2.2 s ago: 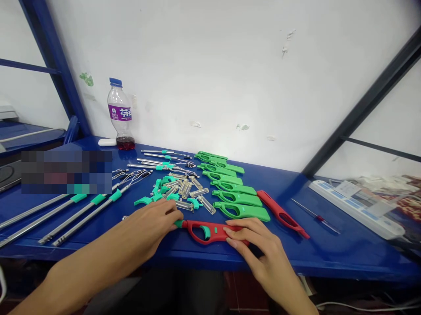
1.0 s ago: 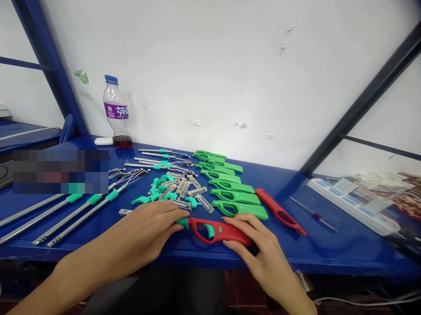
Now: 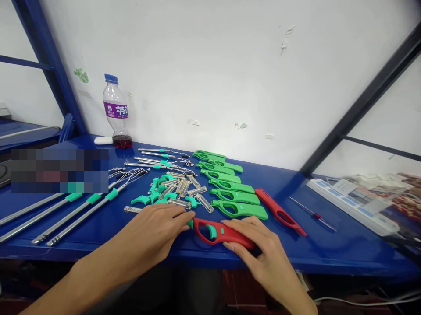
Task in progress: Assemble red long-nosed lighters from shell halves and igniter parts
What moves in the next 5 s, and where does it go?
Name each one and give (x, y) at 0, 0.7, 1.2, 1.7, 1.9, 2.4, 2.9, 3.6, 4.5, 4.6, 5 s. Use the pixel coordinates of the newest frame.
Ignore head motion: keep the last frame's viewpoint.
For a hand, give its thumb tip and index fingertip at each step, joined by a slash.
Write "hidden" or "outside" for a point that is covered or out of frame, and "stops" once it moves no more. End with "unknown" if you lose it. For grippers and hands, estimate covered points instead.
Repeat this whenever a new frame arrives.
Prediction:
red long-nosed lighter: (219, 232) (219, 233) (224, 241) (225, 242) (226, 243) (230, 243) (230, 245) (227, 251) (207, 230) stops
left hand: (184, 221)/(195, 221) (185, 227)/(194, 228) (188, 230)/(195, 232) (189, 231)/(185, 241) (189, 228)/(187, 240) (193, 228)/(195, 239) (191, 228)/(195, 243) (194, 251)/(221, 238) (194, 233)/(201, 228) (194, 232)/(197, 237) (193, 220)/(196, 226)
right hand: (227, 241)/(220, 222) (226, 242)/(221, 222) (222, 251)/(219, 237) (223, 254)/(218, 234) (224, 255)/(218, 233) (225, 256)/(220, 234) (225, 263)/(221, 237) (219, 265)/(218, 244) (229, 234)/(224, 230) (230, 232)/(225, 232) (229, 227)/(228, 226)

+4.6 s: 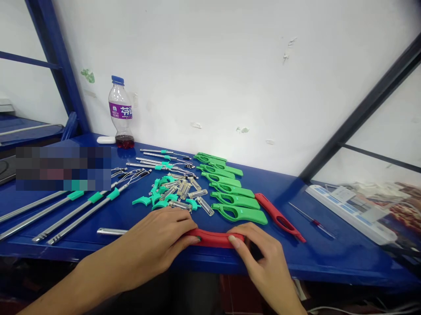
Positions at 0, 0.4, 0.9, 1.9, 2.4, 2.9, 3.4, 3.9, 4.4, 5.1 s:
red long-nosed lighter: (207, 238) (206, 235) (202, 240) (201, 241) (202, 241) (201, 241) (201, 239) (201, 238) (214, 240) (217, 240)
left hand: (195, 234)/(197, 240) (194, 222)/(197, 228) (187, 212)/(192, 218) (177, 216)/(182, 225) (176, 212)/(178, 222) unknown
right hand: (231, 236)/(225, 236) (230, 231)/(229, 230) (227, 232)/(223, 234) (220, 244)/(219, 235) (217, 252)/(216, 232) (217, 250)/(216, 235) (217, 246)/(217, 231) (216, 247)/(217, 227) (229, 241)/(229, 234) (232, 242)/(232, 241)

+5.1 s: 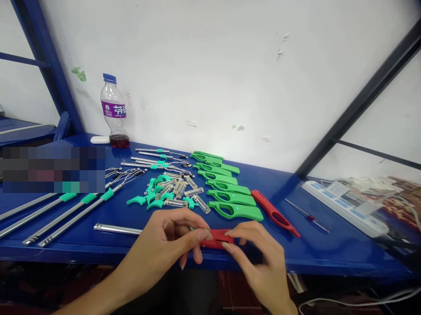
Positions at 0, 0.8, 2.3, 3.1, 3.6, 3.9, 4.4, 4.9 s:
red long-nosed lighter: (212, 238) (204, 234) (203, 230) (202, 231) (203, 235) stops
left hand: (213, 230)/(210, 238) (223, 256)/(216, 270) (199, 232)/(208, 225) (199, 234)/(209, 227) (201, 239)/(210, 232) stops
right hand: (227, 240)/(227, 239) (225, 252)/(223, 264) (230, 228)/(228, 236) (229, 228)/(229, 236) (227, 231)/(221, 224) (228, 232)/(221, 224) (229, 233)/(219, 225) (232, 233)/(220, 226)

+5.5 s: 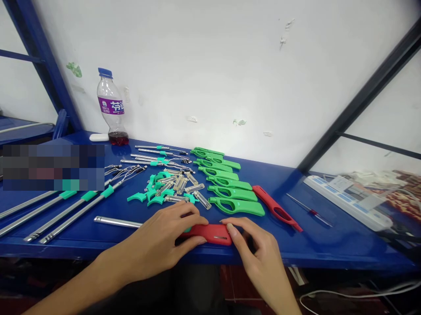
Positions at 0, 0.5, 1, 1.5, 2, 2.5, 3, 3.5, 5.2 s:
red long-nosed lighter: (203, 233) (203, 233) (204, 235) (205, 237) (205, 236) (203, 233) (203, 233) (204, 233) (199, 225)
right hand: (229, 226)/(221, 223) (227, 228)/(221, 226) (227, 231)/(221, 229) (229, 233)/(225, 230) (230, 231)/(227, 233) (229, 227)/(223, 226) (231, 224)/(225, 222) (227, 226)/(226, 221) unknown

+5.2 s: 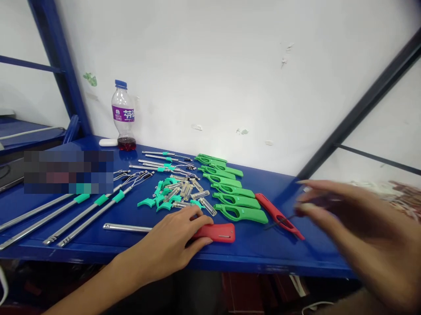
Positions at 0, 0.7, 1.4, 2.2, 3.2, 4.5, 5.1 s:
small screwdriver with purple-red handle: hidden (257, 200) (260, 200) (263, 215) (269, 212) (263, 210) (262, 209)

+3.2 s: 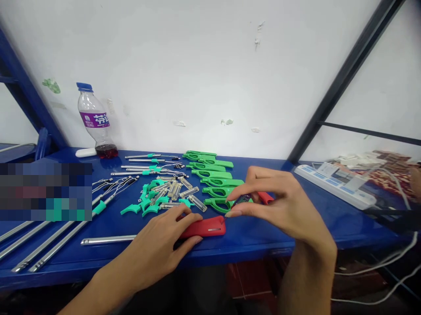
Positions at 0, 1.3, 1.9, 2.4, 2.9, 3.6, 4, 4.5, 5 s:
right hand: (225, 208)/(227, 205) (226, 199)/(228, 199) (226, 199)/(225, 194) (232, 213)/(232, 209) (237, 203)/(225, 206) (237, 195)/(221, 208) (236, 210)/(233, 200) (228, 211)/(224, 212) (224, 218)/(228, 214)

